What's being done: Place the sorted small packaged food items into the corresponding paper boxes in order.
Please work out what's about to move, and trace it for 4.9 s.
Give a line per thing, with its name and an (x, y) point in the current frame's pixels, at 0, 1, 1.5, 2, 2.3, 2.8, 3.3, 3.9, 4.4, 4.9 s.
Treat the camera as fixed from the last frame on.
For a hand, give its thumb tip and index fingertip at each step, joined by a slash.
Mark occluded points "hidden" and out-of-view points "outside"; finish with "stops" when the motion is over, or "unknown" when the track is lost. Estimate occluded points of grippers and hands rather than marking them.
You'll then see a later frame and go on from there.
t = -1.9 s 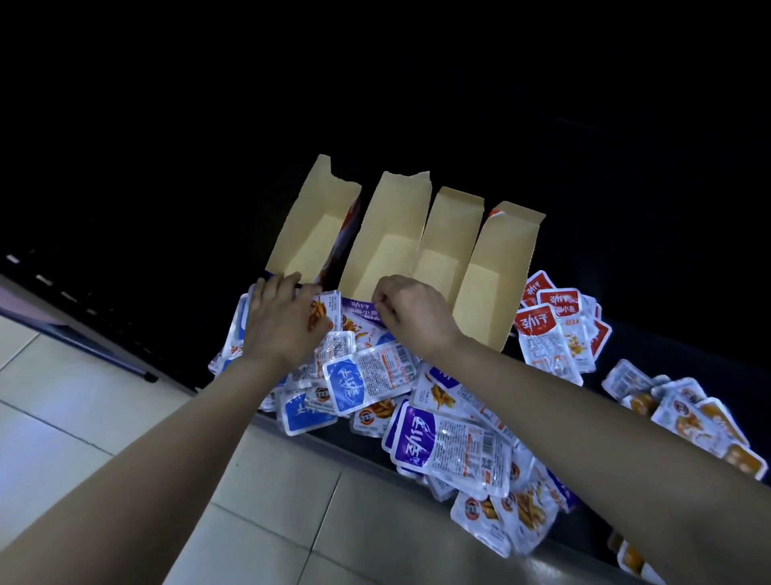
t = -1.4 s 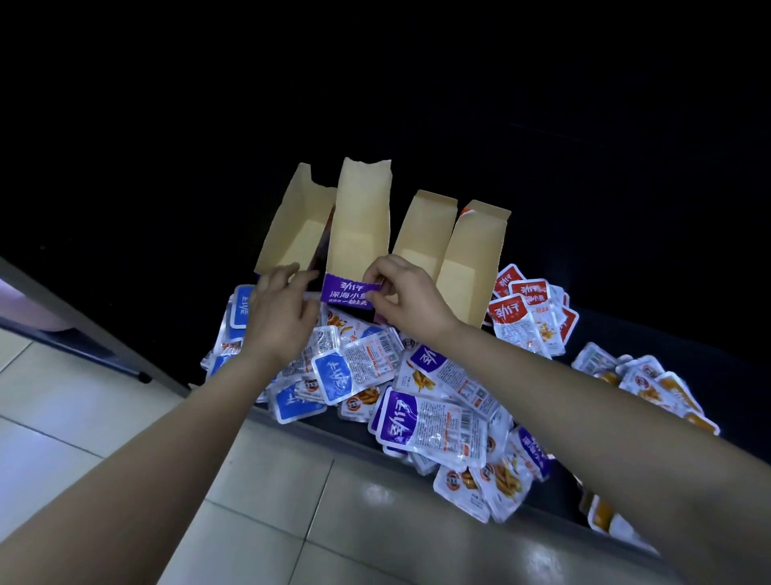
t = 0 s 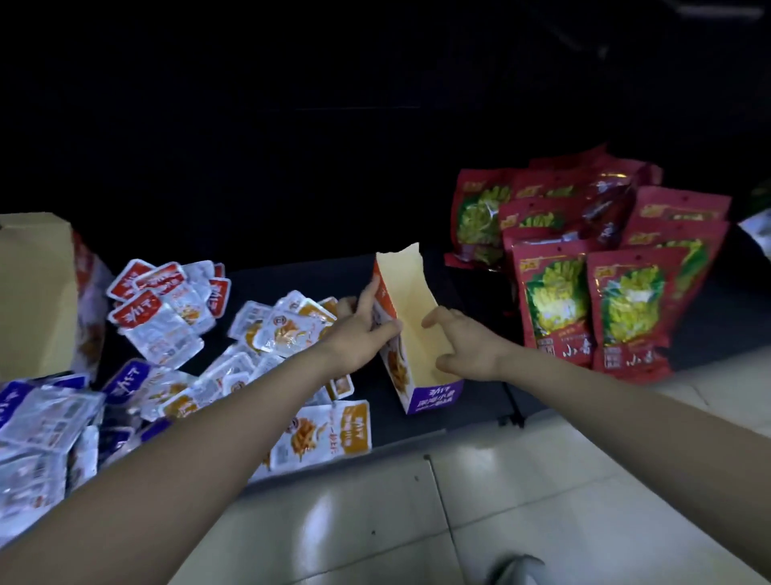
purple-front paper box: (413, 332) (374, 362) stops
bunch of purple snack packets: (46, 416) (46, 416) (46, 416) (15, 411) (39, 405) (122, 312) (180, 328) (197, 353) (183, 355) (181, 356)
left hand: (396, 316)/(374, 273) (200, 331)/(213, 334) (23, 491)/(18, 416) (36, 458)/outside (34, 458)/outside (6, 398)/outside (137, 340)/(134, 330) (152, 369)/(147, 352) (124, 343)/(144, 341) (142, 354)/(151, 355)
right hand: (439, 362)/(423, 322) (221, 333)/(219, 334) (47, 495)/(90, 434) (36, 390)/(87, 399) (37, 412)/(76, 403) (142, 314)/(154, 302) (207, 335)/(217, 310) (207, 338)/(222, 326) (186, 347)/(197, 331) (182, 351)/(194, 337)

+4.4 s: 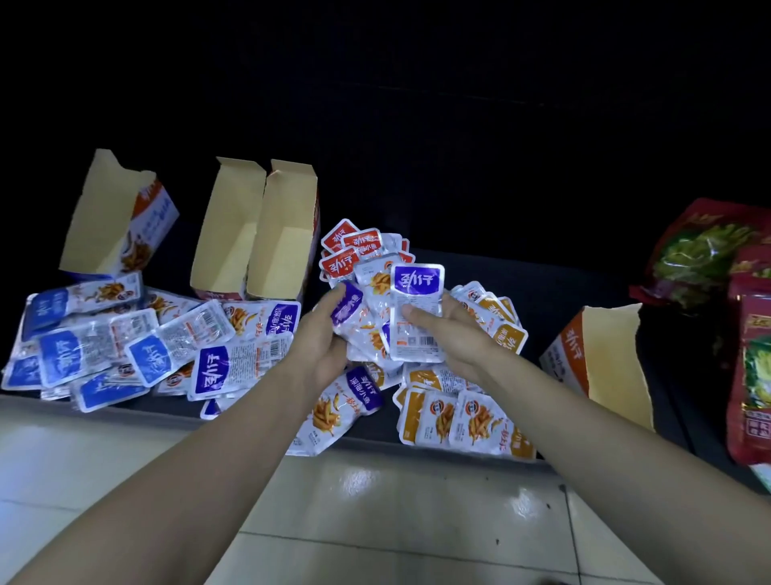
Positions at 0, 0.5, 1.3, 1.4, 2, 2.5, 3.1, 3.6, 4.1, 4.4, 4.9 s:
purple-front paper box: (605, 362) (605, 362) (605, 362) (605, 362) (605, 362) (605, 362) (605, 362) (623, 420) (626, 456) (616, 455) (630, 459)
bunch of purple snack packets: (392, 314) (386, 315) (276, 321) (280, 324) (285, 326) (335, 324) (506, 289) (685, 344) (628, 350) (589, 357) (602, 387)
left hand: (355, 290)/(366, 292) (359, 303)/(362, 305) (279, 314)/(249, 298) (283, 320)/(255, 303) (290, 321)/(261, 304) (322, 312)/(320, 299) (472, 265)/(478, 272) (588, 317)/(575, 325) (565, 326)/(574, 335) (559, 322)/(574, 322) (572, 327)/(585, 330)
right hand: (399, 308)/(402, 296) (395, 310)/(398, 300) (350, 343)/(356, 324) (355, 340)/(359, 314) (347, 341)/(358, 336) (354, 319)/(357, 300) (484, 290)/(483, 267) (653, 339)/(662, 316) (602, 346)/(619, 333) (578, 358)/(592, 341) (587, 382)/(608, 317)

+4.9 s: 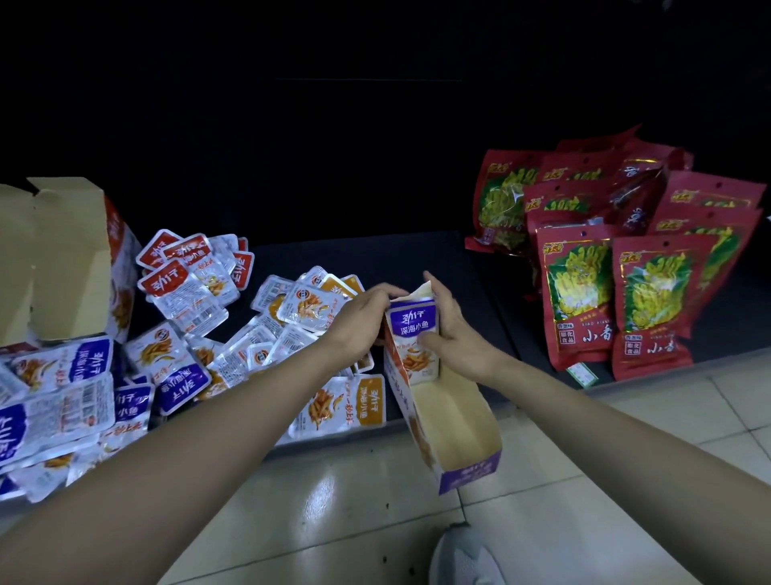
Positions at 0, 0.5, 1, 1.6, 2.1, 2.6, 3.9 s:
purple-front paper box: (443, 398) (435, 409) (415, 410) stops
bunch of purple snack packets: (162, 467) (162, 467) (162, 467) (162, 467) (162, 467) (108, 444) (171, 365)
left hand: (390, 291)/(406, 290) (417, 329)/(416, 279) (398, 307)/(400, 283) (130, 386)/(137, 371) (129, 440)/(100, 371) (59, 427)/(80, 377) (113, 402)/(123, 371)
right hand: (416, 338)/(424, 274) (420, 342)/(434, 297) (437, 299)/(434, 272) (157, 434)/(178, 392) (171, 447)/(180, 380) (143, 422)/(147, 394) (187, 340)/(183, 321)

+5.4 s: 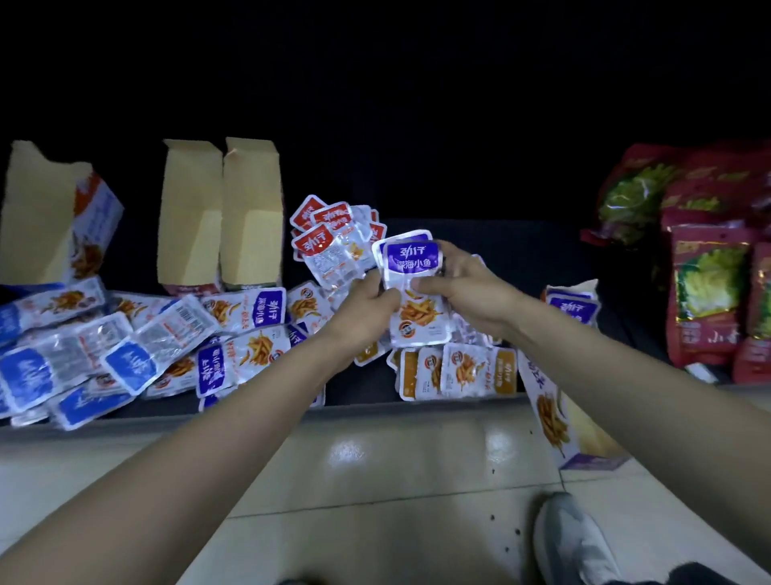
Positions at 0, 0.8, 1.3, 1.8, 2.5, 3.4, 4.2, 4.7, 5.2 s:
purple-front paper box: (570, 398) (600, 396) (599, 391) (589, 400) (563, 362) stops
bunch of purple snack packets: (413, 289) (613, 309) (570, 331) (571, 346) (569, 332) stops
bunch of purple snack packets: (245, 358) (245, 358) (245, 358) (245, 358) (245, 358) (266, 365) (264, 365) (318, 364) (291, 378)
left hand: (397, 290)/(403, 272) (589, 360)/(560, 300) (566, 353)/(549, 306) (574, 358)/(546, 304) (432, 330)/(444, 330) (268, 393)/(227, 341) (250, 383)/(232, 312) (290, 393)/(274, 378) (283, 363)/(272, 349)
right hand: (409, 286)/(412, 247) (615, 308)/(626, 278) (570, 333)/(590, 290) (561, 352)/(595, 291) (476, 305)/(459, 305) (300, 337)/(311, 338) (284, 371)/(282, 352) (319, 371)/(327, 365) (300, 379)/(289, 365)

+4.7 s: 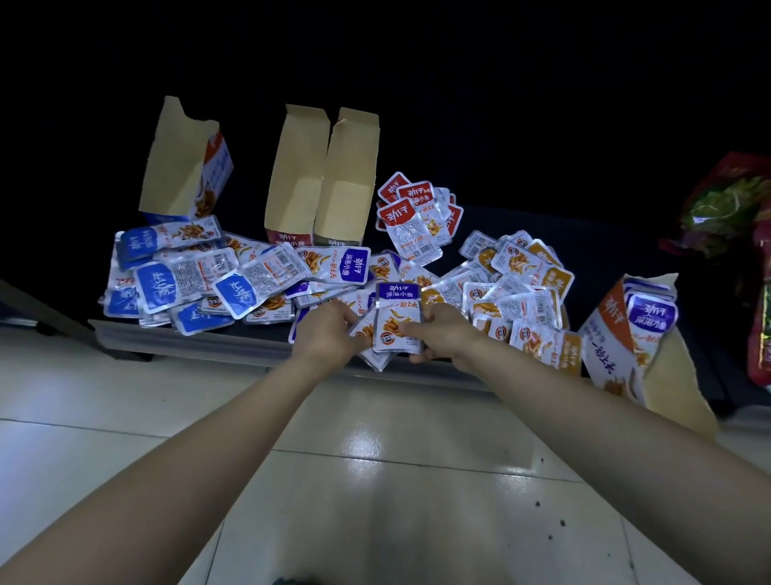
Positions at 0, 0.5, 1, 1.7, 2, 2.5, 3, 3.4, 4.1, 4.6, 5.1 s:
bunch of purple snack packets: (396, 317) (378, 320) (288, 324) (333, 320) (299, 314) (300, 313) (322, 326) (308, 317) (326, 319) (408, 332) (523, 303)
left hand: (369, 338)/(355, 324) (373, 306)/(361, 294) (279, 304)/(290, 279) (337, 300)/(332, 293) (298, 301)/(296, 270) (297, 296)/(298, 276) (330, 292)/(338, 293) (311, 302)/(299, 269) (325, 302)/(332, 283) (412, 326)/(402, 303) (519, 310)/(491, 235)
right hand: (396, 324)/(401, 323) (384, 324)/(374, 311) (337, 269)/(352, 278) (366, 296)/(361, 290) (361, 285)/(385, 273) (360, 317)/(376, 294) (387, 296)/(385, 294) (364, 312)/(398, 286) (443, 298)/(432, 292) (441, 299)/(450, 272) (534, 291)/(539, 258)

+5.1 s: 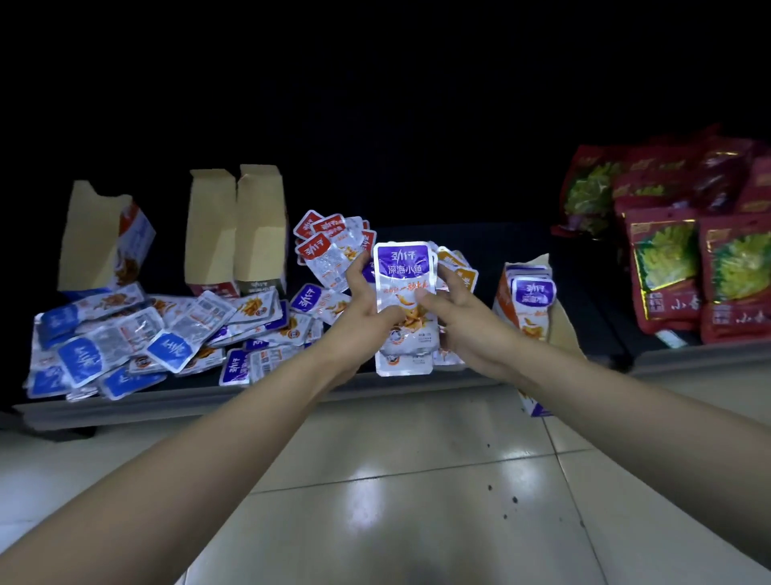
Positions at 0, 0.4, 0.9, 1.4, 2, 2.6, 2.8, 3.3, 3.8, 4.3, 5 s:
purple-front paper box: (542, 332) (542, 332) (542, 332) (542, 332) (542, 332) (542, 332) (546, 362) (534, 371) (542, 370) (534, 348) (534, 348)
bunch of purple snack packets: (406, 304) (537, 284) (550, 284) (358, 299) (362, 329) (534, 265) (571, 287) (534, 326) (536, 328) (549, 316) (549, 316)
left hand: (403, 311)/(371, 252) (542, 286)/(498, 221) (550, 273)/(538, 238) (353, 315)/(348, 285) (354, 346)/(350, 308) (476, 304)/(474, 274) (549, 334)/(521, 306) (522, 344)/(511, 314) (530, 341)/(509, 291) (408, 307)/(420, 305) (276, 368)/(269, 344)
right hand: (414, 292)/(420, 264) (534, 279)/(533, 264) (545, 294)/(559, 261) (353, 319)/(372, 282) (359, 344)/(366, 303) (527, 278)/(540, 242) (566, 299)/(581, 262) (529, 329)/(548, 280) (536, 329)/(559, 288) (463, 267)/(445, 255) (301, 347)/(320, 340)

